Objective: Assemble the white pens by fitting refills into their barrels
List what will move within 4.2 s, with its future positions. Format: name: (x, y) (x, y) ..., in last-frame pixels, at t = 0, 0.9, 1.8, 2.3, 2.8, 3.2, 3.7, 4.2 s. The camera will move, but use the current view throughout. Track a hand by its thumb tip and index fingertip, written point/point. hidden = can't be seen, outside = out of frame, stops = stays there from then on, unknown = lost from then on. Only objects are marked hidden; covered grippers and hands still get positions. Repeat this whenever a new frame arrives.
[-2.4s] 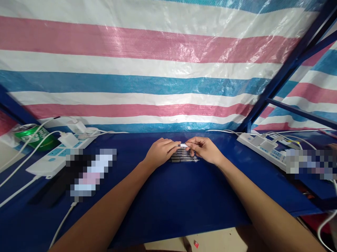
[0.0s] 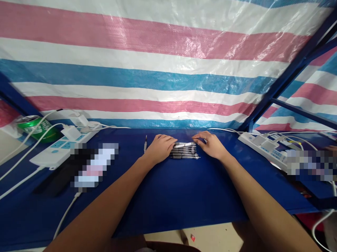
white pen barrel: (186, 144) (186, 141) (180, 130) (186, 140) (191, 140) (188, 142) (187, 142) (193, 139)
left hand: (173, 144)/(178, 142) (179, 143)/(181, 140) (182, 138)/(184, 133) (181, 144)/(183, 141) (181, 144)/(183, 141) (181, 145)/(184, 143) (181, 145)/(184, 143) (178, 143)/(180, 141)
right hand: (196, 140)/(192, 140) (193, 138)/(192, 141) (185, 148)/(183, 148) (192, 139)/(190, 140) (191, 143)/(191, 142) (191, 143)/(189, 142) (191, 143)/(190, 142) (194, 142)/(193, 139)

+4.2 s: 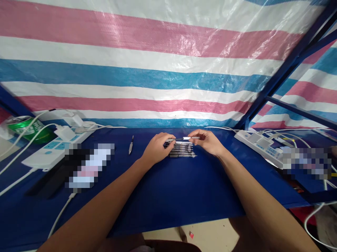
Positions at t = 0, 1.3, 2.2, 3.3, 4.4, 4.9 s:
pen refill with grip tip: (172, 141) (169, 141) (170, 144) (134, 142) (153, 148) (151, 150)
white pen barrel: (190, 138) (194, 136) (189, 138) (202, 130) hidden hidden
left hand: (174, 142)/(176, 140) (171, 142)/(174, 140) (174, 144)/(176, 144) (137, 146)/(129, 136) (154, 155)/(151, 145) (146, 179)/(143, 165)
right hand: (190, 141)/(189, 138) (193, 139)/(192, 136) (190, 141)/(190, 139) (201, 130)/(202, 129) (200, 139)/(199, 138) (201, 139)/(201, 139)

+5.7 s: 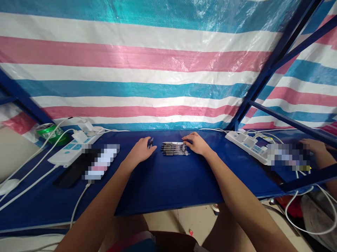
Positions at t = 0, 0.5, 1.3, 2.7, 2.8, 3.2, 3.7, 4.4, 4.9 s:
pen refill with grip tip: (149, 143) hidden hidden hidden hidden hidden hidden hidden (156, 150)
pen refill with grip tip: (152, 143) (159, 148) hidden hidden hidden hidden hidden hidden (159, 148)
pen refill with grip tip: hidden (169, 143) (168, 144) (168, 147) (168, 147) (168, 147) (169, 147) (166, 145) (161, 139)
left hand: (156, 146)/(151, 138) (160, 140)/(161, 137) (167, 145)/(170, 141) (169, 147)/(172, 147) (169, 147)/(172, 148) (169, 147)/(172, 148) (170, 149)/(173, 147) (167, 146)/(170, 145) (161, 141)/(162, 140)
right hand: (185, 142)/(181, 140) (185, 143)/(182, 142) (178, 141)/(178, 141) (175, 146)/(174, 145) (175, 148)/(175, 147) (175, 147)/(177, 145) (174, 149)/(178, 146) (177, 146)/(175, 143) (180, 139)/(179, 137)

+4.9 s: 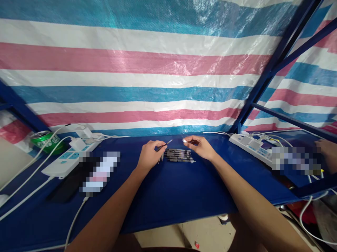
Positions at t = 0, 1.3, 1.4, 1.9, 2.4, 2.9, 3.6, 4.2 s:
pen refill with grip tip: (165, 144) (160, 148) (160, 148) (159, 149) (159, 150) hidden hidden hidden
white pen barrel: (186, 141) (201, 142) (201, 142) hidden hidden hidden hidden hidden
left hand: (165, 146)/(165, 145) (162, 144)/(160, 147) (162, 143)/(160, 148) (160, 142)/(159, 146) (160, 142)/(159, 145) (162, 145)/(160, 143) (171, 137)/(171, 135) (168, 145)/(168, 145)
right hand: (185, 144)/(183, 142) (199, 141)/(202, 140) (199, 142)/(201, 140) (201, 143)/(200, 140) (201, 143)/(200, 141) (199, 142)/(199, 143) (198, 144)/(200, 146) (198, 142)/(199, 138)

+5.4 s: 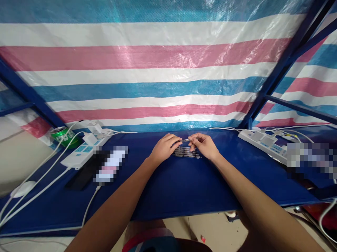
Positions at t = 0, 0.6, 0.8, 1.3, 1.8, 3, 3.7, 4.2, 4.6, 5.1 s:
pen refill with grip tip: (179, 141) (181, 144) (182, 142) (181, 142) (181, 142) (161, 135) (163, 145) hidden hidden hidden
white pen barrel: (187, 141) (189, 144) (190, 142) (192, 141) (191, 141) (209, 133) (214, 144) hidden hidden hidden
left hand: (181, 143)/(184, 141) (182, 144)/(186, 143) (182, 144)/(186, 143) (182, 142)/(185, 143) (184, 143)/(185, 145) (163, 141)/(161, 136) (164, 140)/(163, 139) (171, 139)/(174, 139) (171, 138)/(173, 140) (170, 138)/(171, 141)
right hand: (189, 138)/(190, 141) (190, 141)/(190, 144) (190, 142)/(190, 142) (190, 143)/(190, 143) (189, 143)/(189, 142) (206, 133)/(205, 130) (213, 137)/(212, 139) (205, 138)/(202, 139) (204, 138)/(203, 142) (202, 141)/(202, 142)

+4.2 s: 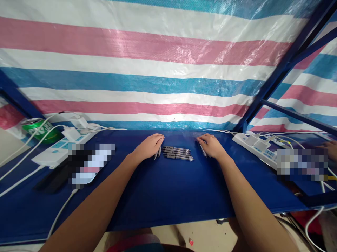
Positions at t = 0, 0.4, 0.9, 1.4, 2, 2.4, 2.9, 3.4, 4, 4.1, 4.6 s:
left hand: (164, 139)/(167, 139) (163, 139)/(166, 140) (162, 138)/(164, 141) (163, 139)/(166, 142) (164, 140)/(166, 144) (164, 141)/(165, 143) (163, 141)/(164, 143) (165, 142)/(166, 142) (173, 151)/(177, 149) stops
right hand: (199, 140)/(196, 141) (198, 140)/(197, 144) (196, 142)/(196, 144) (188, 143)/(189, 142) (180, 157)/(180, 148) (180, 155)/(180, 147) (181, 153)/(181, 145) (181, 154)/(179, 146) (182, 154)/(181, 149) stops

